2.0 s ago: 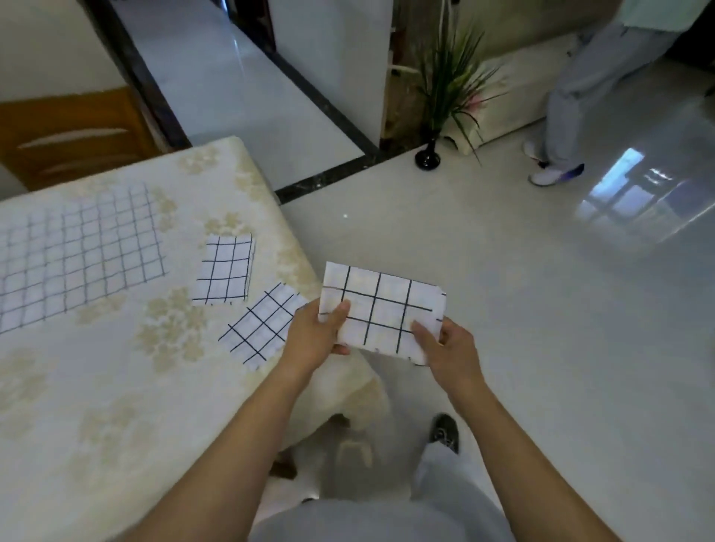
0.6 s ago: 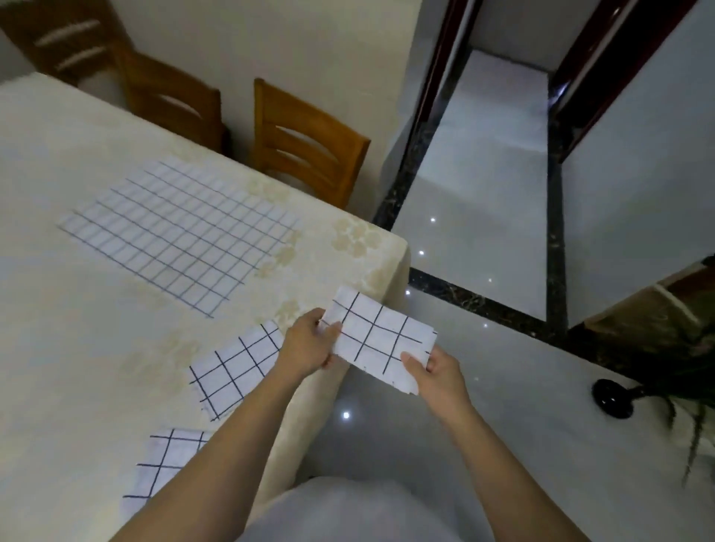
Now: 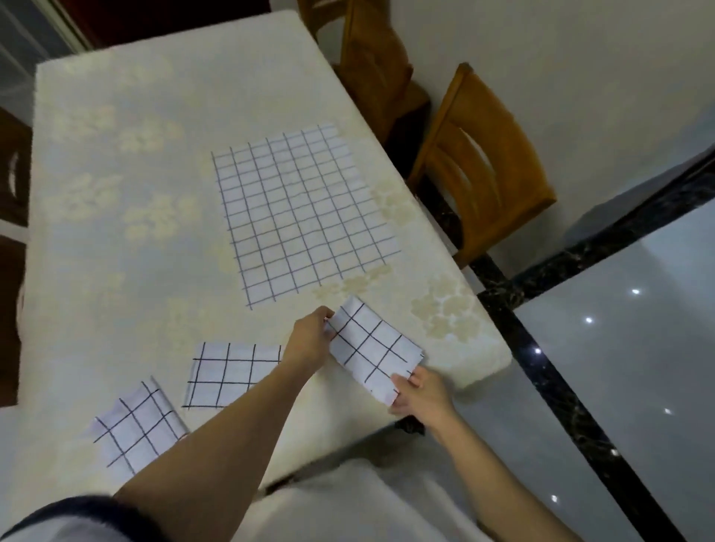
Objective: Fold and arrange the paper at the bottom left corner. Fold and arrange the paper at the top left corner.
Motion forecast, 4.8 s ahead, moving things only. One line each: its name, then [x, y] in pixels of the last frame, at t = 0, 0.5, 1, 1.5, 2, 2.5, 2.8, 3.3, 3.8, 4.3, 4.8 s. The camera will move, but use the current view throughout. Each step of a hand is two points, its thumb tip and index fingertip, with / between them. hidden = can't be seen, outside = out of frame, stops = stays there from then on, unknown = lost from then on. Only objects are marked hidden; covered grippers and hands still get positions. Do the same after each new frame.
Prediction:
small folded white grid paper: [372, 349] [366, 342] [358, 344] [358, 352] stops
left hand: [330, 332]/[333, 320] [337, 344]/[317, 309] [359, 367]/[318, 311] [249, 390]/[227, 364] outside outside outside outside outside outside outside
right hand: [393, 381]/[392, 376] [382, 385]/[404, 408] [366, 352]/[354, 313] [265, 349]/[261, 311] outside outside outside outside outside outside outside

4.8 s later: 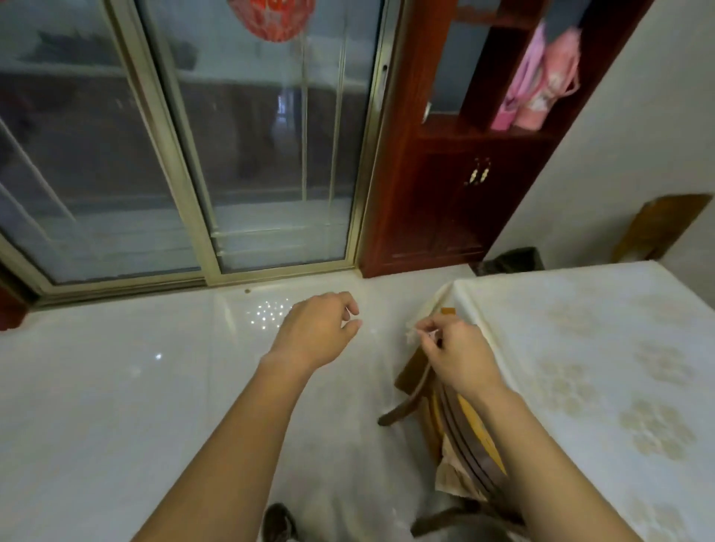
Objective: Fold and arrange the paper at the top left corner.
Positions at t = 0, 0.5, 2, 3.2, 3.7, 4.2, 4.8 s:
left hand: [358, 317]/[356, 309] [365, 241]/[363, 238] [536, 176]/[543, 178] [713, 252]/outside outside outside outside
right hand: [419, 332]/[416, 328] [411, 249]/[408, 250] [565, 188]/[564, 194] [705, 261]/[707, 271] outside outside outside

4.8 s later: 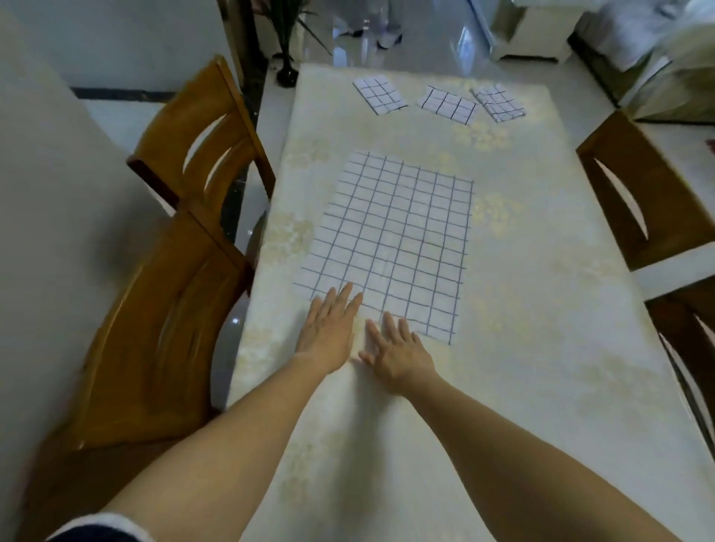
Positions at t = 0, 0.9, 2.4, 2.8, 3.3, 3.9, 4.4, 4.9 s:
large white grid paper sheet: [393, 240] [383, 271] [384, 374] [396, 378] [398, 383] stops
left hand: [349, 330]/[356, 288] [364, 418]/[357, 372] [359, 363]/[361, 332] [399, 388]/[400, 348] [359, 352]/[351, 316] [348, 314]/[332, 281] [358, 395]/[350, 352] [405, 434]/[413, 350]
right hand: [360, 350]/[371, 318] [369, 358]/[393, 332] [394, 433]/[435, 361] [397, 370]/[426, 333] [477, 376]/[502, 353] [457, 344]/[481, 320] [460, 441]/[489, 409] [505, 409]/[547, 414]

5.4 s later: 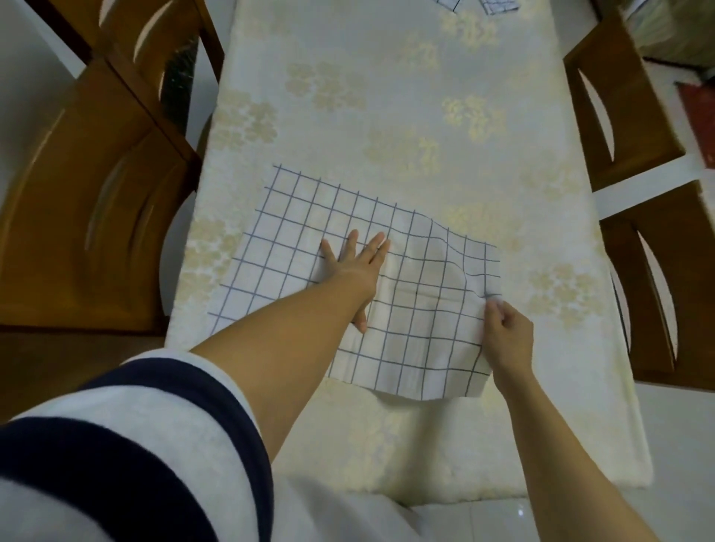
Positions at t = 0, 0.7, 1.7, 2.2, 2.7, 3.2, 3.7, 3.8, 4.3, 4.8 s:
large white grid paper sheet: [369, 282] [367, 285] [307, 279] [307, 272] [304, 271] [297, 270] [302, 266] [302, 265] [308, 269] [364, 334]
left hand: [362, 333]/[380, 238] [289, 261]/[279, 214] [261, 229]/[257, 206] [262, 240]/[270, 215] [322, 267]/[327, 231] [360, 317]/[362, 266] [350, 294]/[364, 265] [344, 288]/[361, 259] [363, 293]/[377, 292] [347, 261]/[341, 260]
right hand: [492, 301]/[476, 318] [414, 253]/[411, 259] [288, 278]/[314, 240] [335, 257]/[352, 233] [364, 263]/[371, 234] [383, 217]/[390, 193] [389, 266]/[396, 260] [373, 302]/[384, 298] [350, 336]/[359, 342] [440, 293]/[443, 300]

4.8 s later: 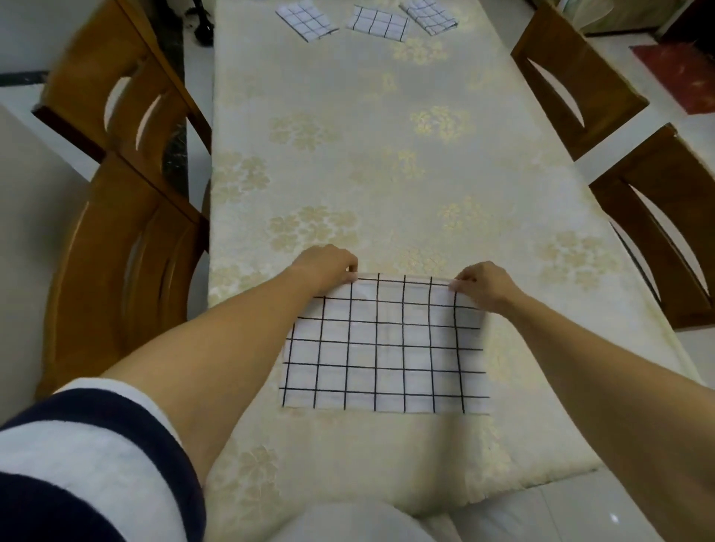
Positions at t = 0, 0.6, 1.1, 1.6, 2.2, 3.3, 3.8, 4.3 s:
large white grid paper sheet: [389, 342] [381, 326] [386, 327] [388, 326] [383, 323] [318, 325] [325, 332] [326, 336]
left hand: [356, 274]/[350, 275] [341, 291]/[332, 260] [376, 327]/[366, 267] [384, 366]/[372, 270] [384, 366]/[369, 269] [260, 289]/[265, 267] [292, 312]/[276, 274] [348, 305]/[357, 268]
right hand: [451, 284]/[456, 291] [401, 298]/[410, 267] [451, 298]/[491, 287] [466, 300]/[481, 317] [425, 284]/[414, 275] [266, 335]/[282, 292] [325, 317]/[331, 275] [363, 330]/[376, 338]

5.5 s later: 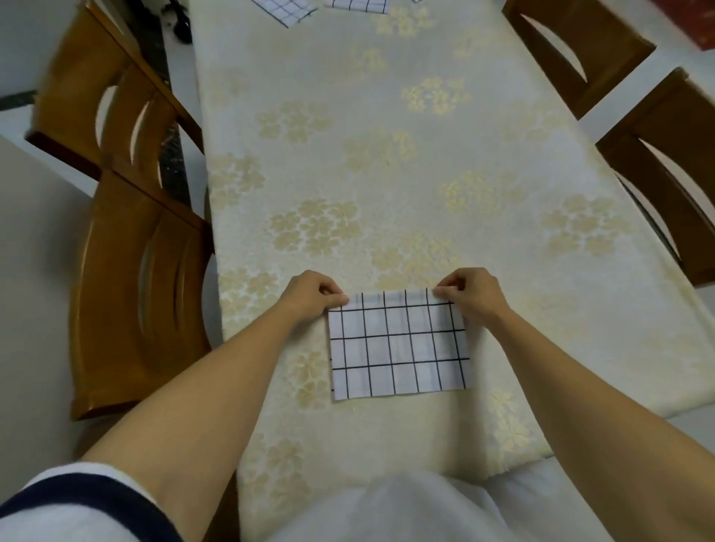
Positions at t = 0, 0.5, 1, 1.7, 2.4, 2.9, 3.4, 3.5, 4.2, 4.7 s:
large white grid paper sheet: [399, 343] [399, 340] [393, 341] [397, 341] [400, 340] [399, 340] [385, 338] [376, 343] [361, 346] [384, 345]
left hand: [347, 297]/[343, 299] [383, 309]/[376, 279] [372, 314]/[363, 277] [368, 353]/[350, 290] [389, 378]/[378, 291] [394, 388]/[379, 290] [386, 346]/[373, 284] [376, 346]/[358, 286] [383, 321]/[391, 285] [351, 311]/[346, 316]
right hand: [435, 290]/[439, 291] [387, 312]/[387, 288] [402, 312]/[412, 283] [447, 320]/[464, 287] [444, 320]/[466, 319] [442, 332]/[445, 347] [396, 336]/[390, 313] [387, 334]/[384, 299] [379, 345]/[400, 346] [406, 306]/[411, 313]

